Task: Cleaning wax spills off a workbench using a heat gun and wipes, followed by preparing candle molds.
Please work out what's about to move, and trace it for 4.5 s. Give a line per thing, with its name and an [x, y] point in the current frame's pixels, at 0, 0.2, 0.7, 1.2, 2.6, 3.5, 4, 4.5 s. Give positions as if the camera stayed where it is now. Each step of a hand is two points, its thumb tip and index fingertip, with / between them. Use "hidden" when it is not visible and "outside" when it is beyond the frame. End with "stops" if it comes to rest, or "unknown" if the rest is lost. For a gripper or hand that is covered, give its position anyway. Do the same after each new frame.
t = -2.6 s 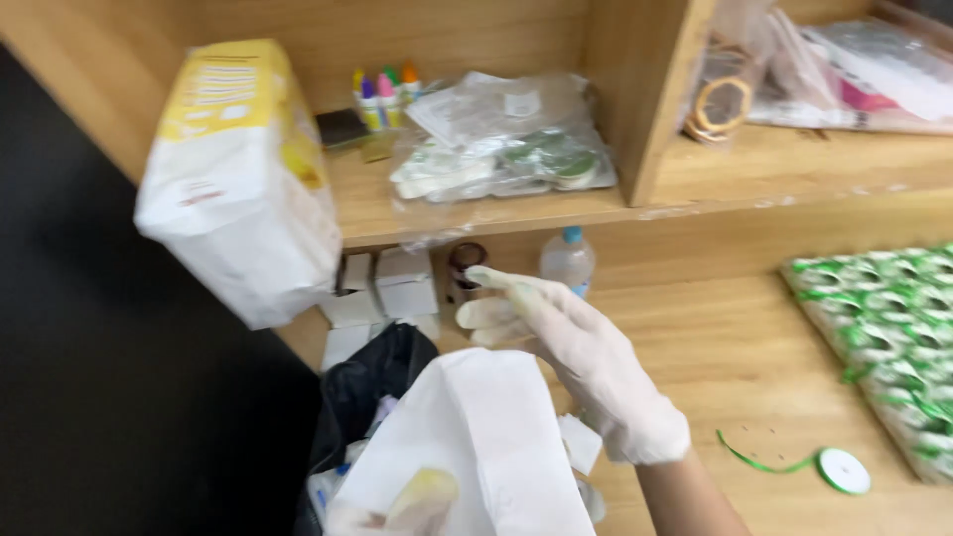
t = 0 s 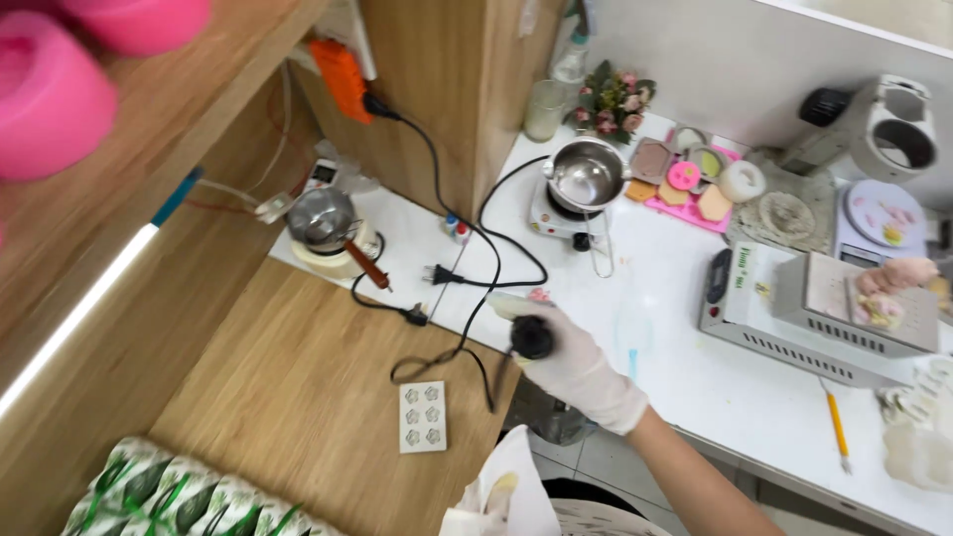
white paper wipe: hidden [606, 482] [635, 391] [622, 373] [628, 326] [626, 346] [610, 229] [649, 234]
black heat gun: [532, 337] [635, 324] [793, 282] [718, 179] [696, 178] [696, 170] [754, 190] [825, 189]
right hand: [517, 359]/[500, 308] [617, 350]/[655, 297] [768, 294]/[818, 264] [701, 189]/[737, 155] [680, 182]/[690, 158] [673, 181]/[699, 146] [733, 199]/[760, 164] [799, 204]/[849, 172]

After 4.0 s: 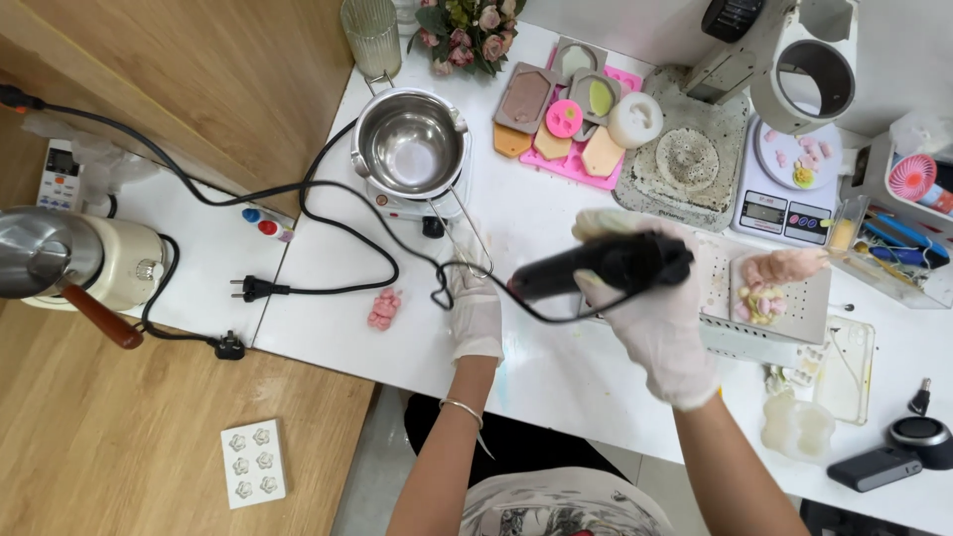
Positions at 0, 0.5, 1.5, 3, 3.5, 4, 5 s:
white paper wipe: [468, 238] [519, 237] [504, 151] [540, 175] [568, 190] [503, 160] [505, 163]
black heat gun: [603, 266] [699, 249] [611, 138] [688, 153] [696, 166] [665, 164] [660, 197]
left hand: [481, 287]/[466, 259] [512, 259]/[531, 233] [511, 161]/[515, 151] [532, 200]/[537, 174] [555, 209]/[570, 178] [511, 188]/[506, 168] [511, 188]/[509, 166]
right hand: [576, 276]/[611, 226] [667, 265]/[731, 229] [590, 140]/[641, 106] [663, 152]/[718, 121] [673, 168]/[729, 138] [641, 164]/[694, 131] [640, 196]/[697, 164]

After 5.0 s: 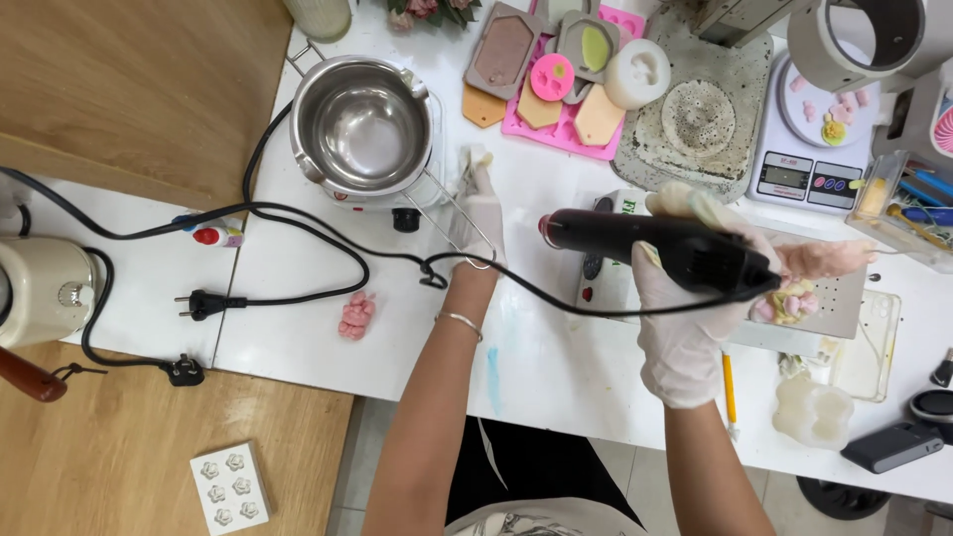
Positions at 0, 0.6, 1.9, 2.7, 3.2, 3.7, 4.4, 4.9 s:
white paper wipe: [475, 161] [554, 163] [459, 397] [462, 403] [462, 391] [471, 356] [555, 254] [550, 274]
black heat gun: [658, 249] [720, 311] [644, 322] [546, 339] [565, 365] [599, 379] [697, 441] [706, 440]
left hand: [482, 192]/[480, 164] [551, 187]/[555, 165] [436, 445]/[465, 400] [457, 424]/[462, 404] [470, 414]/[464, 394] [477, 379]/[475, 355] [539, 275]/[550, 250] [535, 297]/[548, 274]
right hand: [633, 243]/[710, 211] [695, 315]/[786, 302] [625, 316]/[686, 294] [528, 341]/[585, 315] [543, 366]/[598, 340] [584, 376]/[656, 366] [686, 432]/[762, 430] [696, 429]/[754, 415]

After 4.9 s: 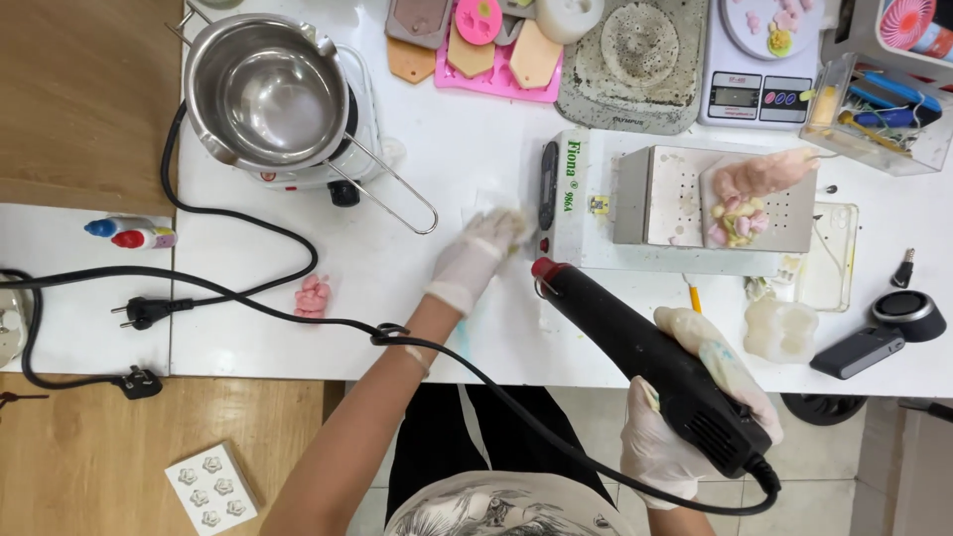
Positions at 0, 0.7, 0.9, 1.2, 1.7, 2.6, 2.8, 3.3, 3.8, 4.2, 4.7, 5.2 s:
white paper wipe: [505, 220] [443, 289] [384, 308] [382, 310] [382, 307] [379, 309] [378, 306] [375, 308] [374, 312] [385, 310] [496, 300] [482, 323]
black heat gun: [649, 362] [608, 376] [542, 389] [492, 387] [481, 398] [523, 399] [542, 388] [538, 391] [530, 378] [529, 370] [592, 394] [619, 394]
left hand: [493, 246]/[503, 221] [437, 309]/[445, 289] [387, 336]/[389, 305] [382, 338]/[380, 311] [381, 343]/[380, 305] [379, 338]/[382, 305] [377, 337]/[378, 307] [376, 338]/[379, 304] [384, 331]/[379, 307] [396, 331]/[387, 304] [470, 322]/[486, 299] [467, 333]/[478, 316]
right hand: [638, 352]/[693, 329] [591, 361]/[625, 347] [522, 394]/[553, 382] [471, 420]/[489, 397] [465, 432]/[473, 413] [503, 431]/[516, 411] [519, 413]/[535, 395] [516, 419]/[537, 394] [506, 407]/[528, 384] [505, 400]/[525, 377] [568, 413]/[598, 389] [632, 385]/[639, 427]

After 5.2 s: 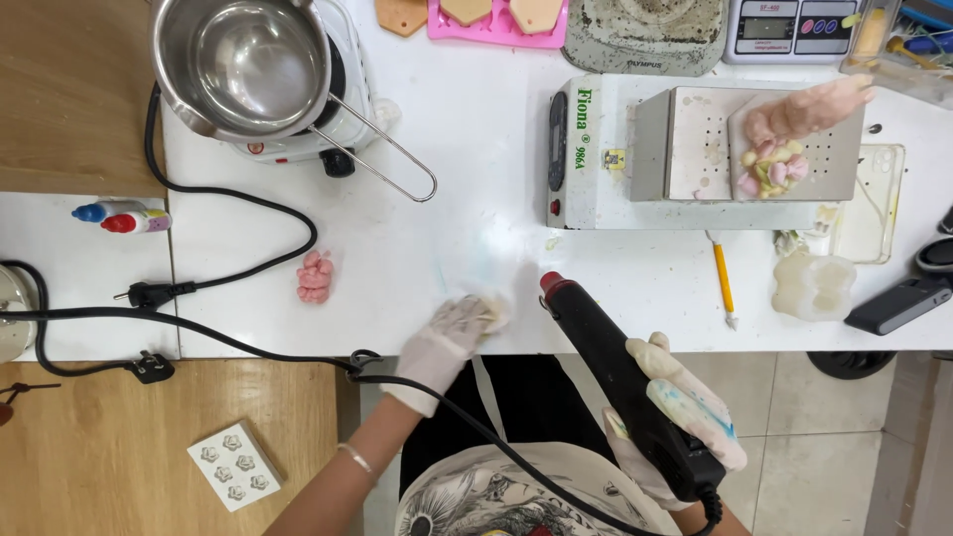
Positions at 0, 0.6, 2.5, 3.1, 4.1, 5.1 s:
white paper wipe: [487, 311] [479, 216] [562, 261] [488, 290] [502, 313] [379, 318]
black heat gun: [630, 383] [642, 378] [685, 412] [683, 410] [626, 450] [513, 460]
left hand: [471, 322]/[482, 304] [466, 243]/[480, 214] [532, 297]/[556, 276] [462, 306]/[476, 275] [486, 342]/[499, 320] [365, 356]/[381, 316]
right hand: [643, 372]/[651, 418] [639, 407]/[638, 396] [672, 511]/[666, 505] [691, 434]/[687, 429] [606, 466]/[622, 454] [492, 485]/[508, 474]

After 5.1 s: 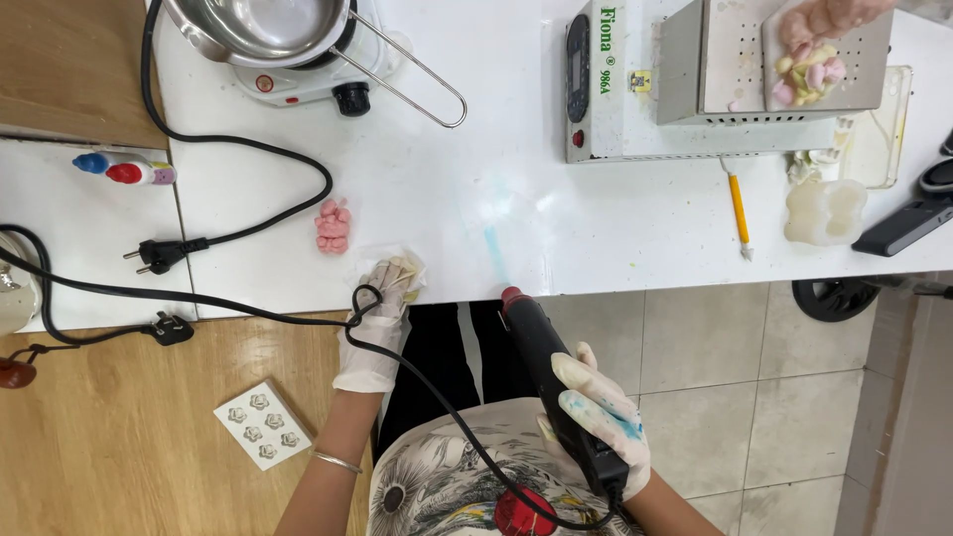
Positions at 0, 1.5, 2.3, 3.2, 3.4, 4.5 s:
white paper wipe: [399, 274] [401, 276] [400, 273] [490, 281] [557, 280] [364, 170]
black heat gun: [563, 387] [570, 379] [554, 383] [620, 379] [667, 375] hidden
left hand: [387, 313]/[401, 272] [389, 305]/[406, 272] [391, 301]/[404, 269] [477, 312]/[495, 281] [533, 310]/[544, 283] [385, 184]/[367, 160]
right hand: [540, 416]/[563, 398] [544, 406]/[571, 387] [535, 407]/[552, 383] [595, 383]/[646, 377] [642, 387]/[668, 376] unknown

